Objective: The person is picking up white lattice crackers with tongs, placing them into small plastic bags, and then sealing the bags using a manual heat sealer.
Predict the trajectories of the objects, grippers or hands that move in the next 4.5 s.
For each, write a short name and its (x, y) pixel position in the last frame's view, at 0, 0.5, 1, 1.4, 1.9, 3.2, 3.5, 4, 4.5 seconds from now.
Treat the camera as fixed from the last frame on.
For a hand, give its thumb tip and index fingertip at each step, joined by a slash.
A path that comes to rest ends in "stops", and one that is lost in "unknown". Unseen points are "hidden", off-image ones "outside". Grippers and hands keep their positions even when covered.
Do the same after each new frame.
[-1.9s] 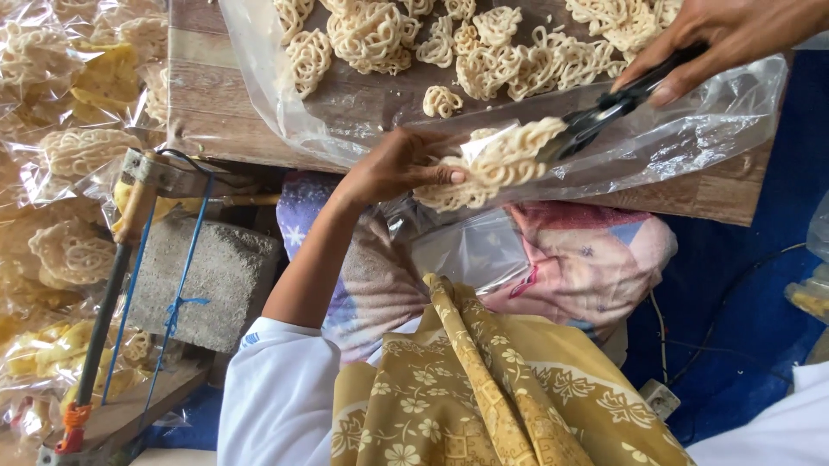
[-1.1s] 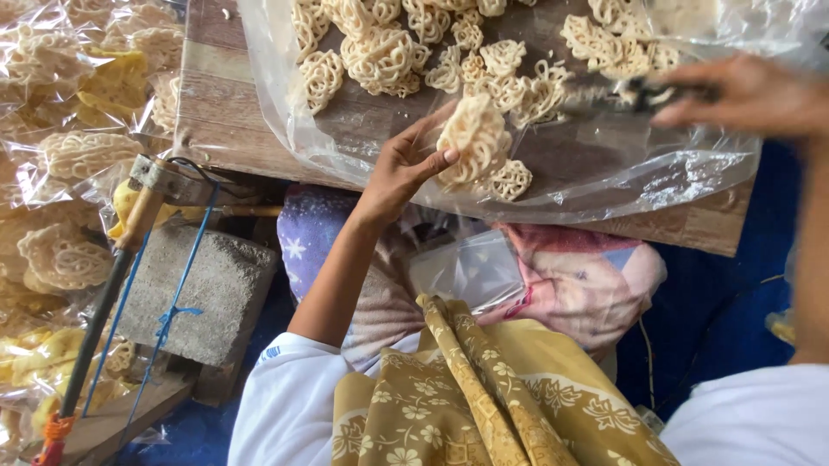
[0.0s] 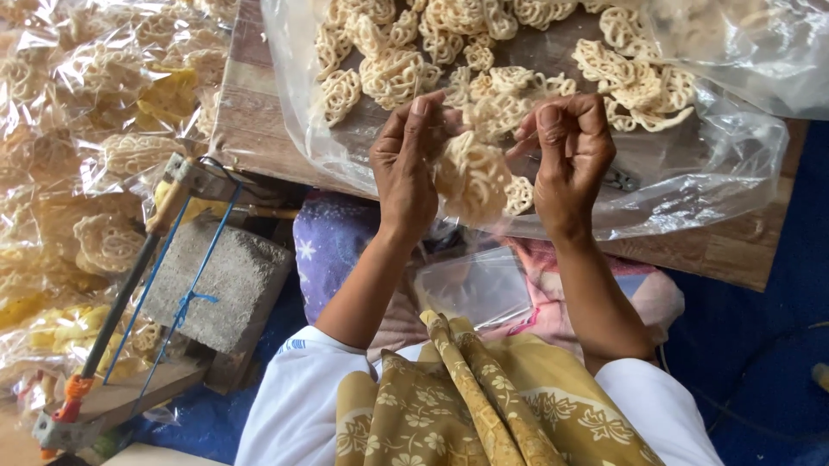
small clear plastic bag: (479, 168) (341, 191) (194, 247) (147, 280) (121, 295) hidden hidden hidden (451, 297)
white lattice cracker: (471, 175) (340, 202) (197, 254) (153, 286) (122, 296) hidden hidden hidden hidden
left hand: (417, 105)/(438, 93) (289, 181)/(274, 155) (137, 267)/(134, 288) (81, 310)/(94, 335) (69, 325)/(76, 345) (455, 306)/(447, 292) (461, 318)/(474, 298) (482, 342)/(488, 317) (464, 301)/(467, 292)
right hand: (548, 104)/(541, 120) (379, 146)/(373, 124) (209, 200)/(224, 197) (146, 222)/(156, 222) (107, 237)/(114, 232) (302, 261)/(292, 257) (449, 245)/(437, 238) (485, 226)/(479, 216) (460, 223)/(455, 208)

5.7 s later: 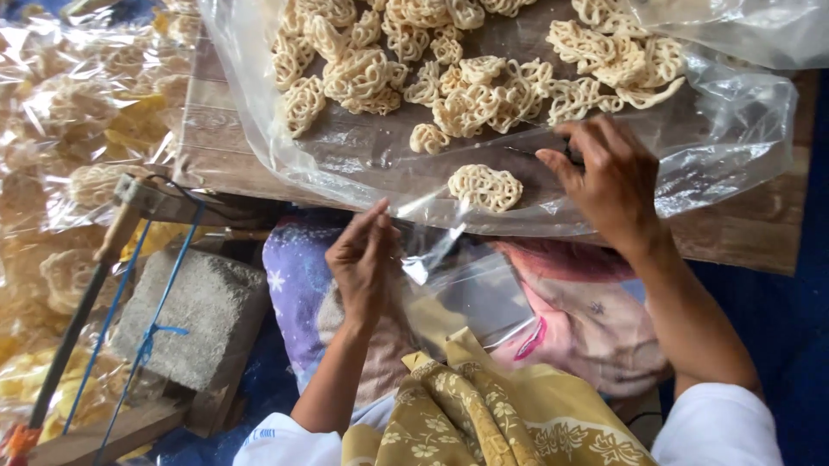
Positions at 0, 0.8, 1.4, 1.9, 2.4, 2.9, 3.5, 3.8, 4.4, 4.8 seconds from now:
black metal tongs: (567, 148) (530, 23) (549, 25) (523, 30) (520, 27) (494, 122) (557, 163) (574, 138) (498, 68) (517, 33)
small clear plastic bag: (427, 252) (367, 148) (341, 205) (344, 232) (369, 199) (432, 180) (472, 197) (456, 211) (381, 234) (375, 231)
small white lattice cracker: hidden hidden hidden hidden (498, 46) (448, 126) (484, 184) (464, 199) (372, 210) (363, 208)
left hand: (388, 217)/(392, 206) (349, 137)/(358, 123) (312, 177)/(336, 151) (301, 192)/(323, 181) (347, 179)/(362, 171) (420, 178)/(412, 200) (443, 196)/(466, 192) (414, 183)/(457, 162) (341, 189)/(359, 160) (341, 202)/(341, 177)
right hand: (544, 155)/(560, 134) (528, 36)/(544, 30) (542, 18)/(548, 32) (520, 17)/(523, 37) (539, 44)/(537, 38) (501, 154)/(502, 101) (585, 191)/(568, 140) (599, 163)/(588, 119) (502, 82)/(514, 42) (531, 53)/(542, 28)

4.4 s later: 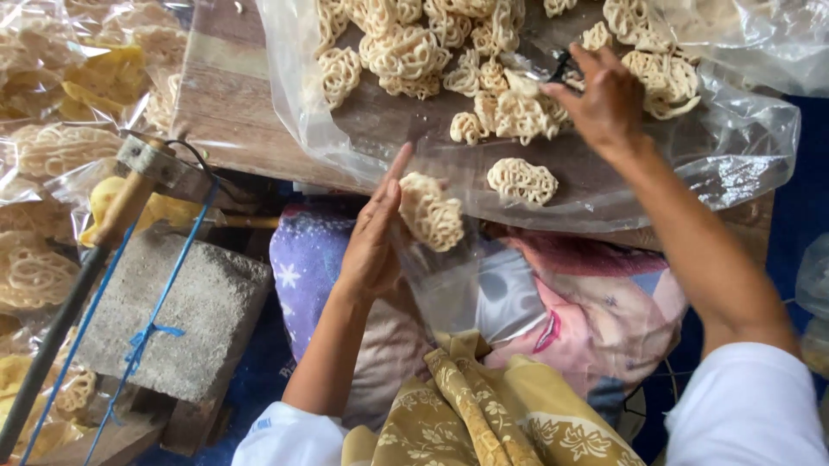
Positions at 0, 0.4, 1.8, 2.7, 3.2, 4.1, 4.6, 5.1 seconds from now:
black metal tongs: (554, 70) (579, 37) (752, 123) (670, 165) (600, 155) (581, 152) stops
small clear plastic bag: (438, 239) (418, 231) (530, 219) (540, 201) (509, 192) (406, 218) (305, 261) (193, 295)
small white lattice cracker: (430, 212) (407, 206) (517, 230) (507, 215) hidden hidden hidden hidden
long white lattice cracker: hidden hidden (648, 119) (550, 193) (509, 188) (399, 218) (300, 265) (189, 293)
left hand: (403, 188)/(415, 154) (388, 198)/(380, 168) (493, 241)/(507, 205) (515, 240)/(519, 198) (484, 191)/(502, 173) (339, 185)/(352, 183) (223, 261)/(216, 247) (163, 327)/(151, 331)
right hand: (553, 85)/(574, 45) (586, 59)/(602, 35) (766, 155)/(736, 129) (689, 207)/(674, 149) (614, 176)/(626, 142) (430, 139)/(440, 148) (323, 187)/(321, 179) (214, 252)/(212, 245)

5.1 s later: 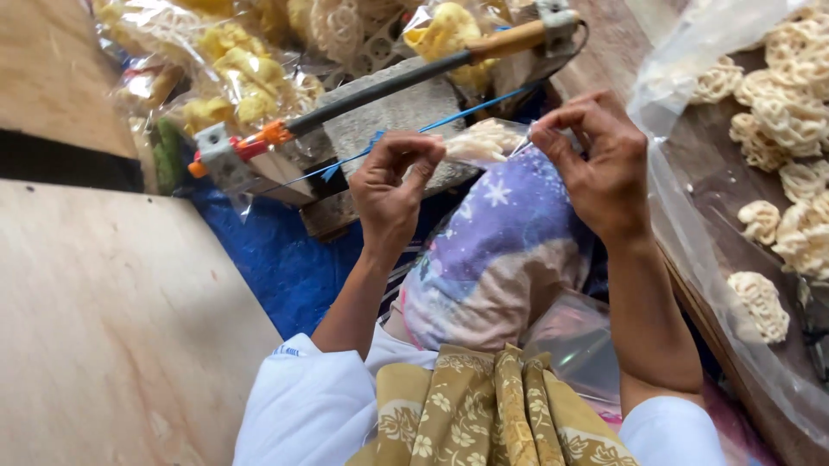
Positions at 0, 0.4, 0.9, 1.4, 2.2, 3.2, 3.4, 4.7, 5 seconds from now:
black metal tongs: (816, 339) (816, 339) (816, 339) (816, 339) (816, 339) (816, 339) (816, 339) outside outside
small clear plastic bag: (482, 145) (404, 148) (397, 138) (400, 139) hidden hidden hidden hidden hidden
small clear plastic bag: hidden hidden hidden hidden hidden (619, 353) (703, 378) outside (810, 235)
long white lattice cracker: (482, 141) (401, 146) (396, 137) (397, 137) hidden hidden hidden hidden hidden
left hand: (439, 147)/(433, 141) (344, 134)/(324, 153) (342, 125)/(326, 144) (342, 125)/(327, 145) (559, 353)/(565, 354) (622, 376)/(632, 377) (679, 356)/(688, 364) (783, 216)/(792, 212) (777, 217)/(775, 216)
right hand: (529, 129)/(534, 123) (450, 93)/(453, 93) (450, 79)/(452, 80) (453, 87)/(451, 88) (658, 279)/(642, 258) (815, 407)/(817, 390) (748, 398)/(762, 388) outside outside

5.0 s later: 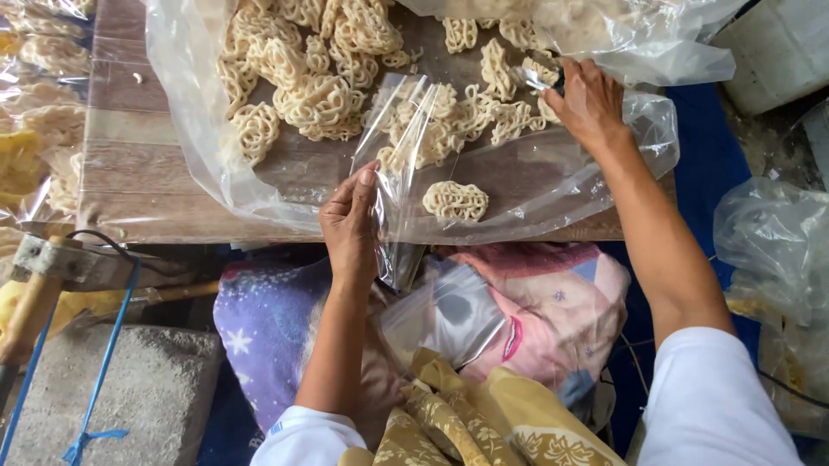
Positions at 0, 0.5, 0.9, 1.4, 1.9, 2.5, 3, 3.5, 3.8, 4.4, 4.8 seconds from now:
black metal tongs: (544, 78) (536, 69) (547, 54) (537, 106) (526, 142) (567, 192) (603, 188) (608, 163) (550, 225) (538, 153) (525, 147)
small clear plastic bag: (399, 162) (404, 166) (398, 169) (405, 199) (413, 191) (446, 207) (459, 206) (456, 212) (487, 274) (348, 216) (360, 202)
long white lattice cracker: hidden (521, 37) (495, 49) (473, 93) (473, 105) (481, 159) (480, 172) (462, 203) (477, 281) (348, 215) (359, 195)
left hand: (368, 178)/(377, 168) (370, 182)/(379, 174) (364, 189)/(371, 175) (383, 206)/(375, 190) (380, 210)/(374, 190) (378, 222)/(374, 198) (391, 226)/(397, 215) (401, 224)/(403, 203) (456, 285)/(467, 272) (335, 237)/(352, 182) (359, 227)/(347, 170)
right hand: (549, 90)/(566, 61) (543, 76)/(559, 42) (542, 69)/(552, 45) (552, 118)/(533, 107) (555, 173)/(534, 127) (582, 230)/(561, 160) (633, 223)/(607, 146) (631, 201)/(602, 139) (580, 246)/(544, 195) (542, 172)/(549, 128) (538, 163)/(539, 126)

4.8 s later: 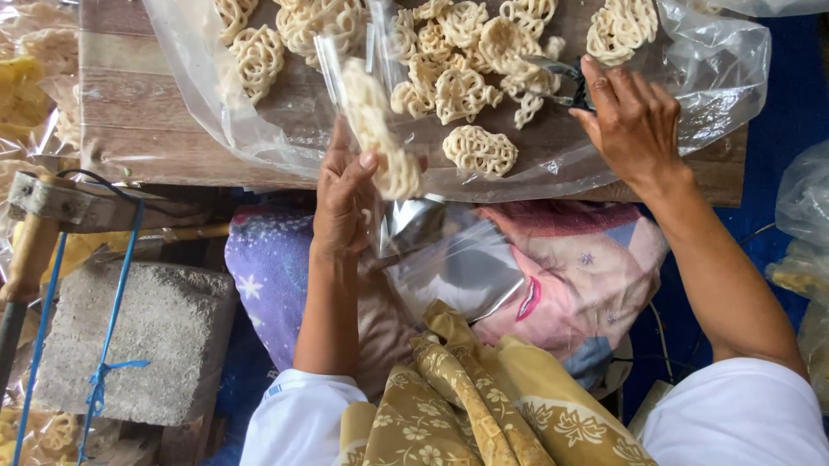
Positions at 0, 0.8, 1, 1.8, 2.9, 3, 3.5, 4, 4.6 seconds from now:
black metal tongs: (567, 84) (670, 71) (685, 81) (617, 59) (597, 12) (610, 9) (640, 37) (663, 58) (619, 97)
small clear plastic bag: (378, 136) (433, 142) (445, 148) (473, 154) (467, 134) (463, 131) (481, 150) (504, 150) (523, 153)
long white lattice cracker: (378, 129) (431, 141) (442, 144) (473, 154) (464, 140) (458, 135) (473, 153) (489, 155) (499, 161)
long white lattice cracker: (510, 49) (542, 74) (554, 104) (572, 121) (509, 57) (519, 53) (553, 73) (579, 88) (550, 143)
left hand: (376, 162)/(365, 100) (419, 187)/(412, 117) (424, 184)/(406, 117) (460, 199)/(457, 134) (464, 181)/(445, 120) (458, 175)/(442, 116) (455, 188)/(470, 126) (471, 191)/(477, 131) (506, 195)/(502, 134)
right hand: (580, 105)/(587, 59) (721, 93)/(697, 21) (747, 101)/(709, 30) (681, 74)/(626, 37) (618, 35)/(629, 39) (637, 30)/(648, 33) unknown

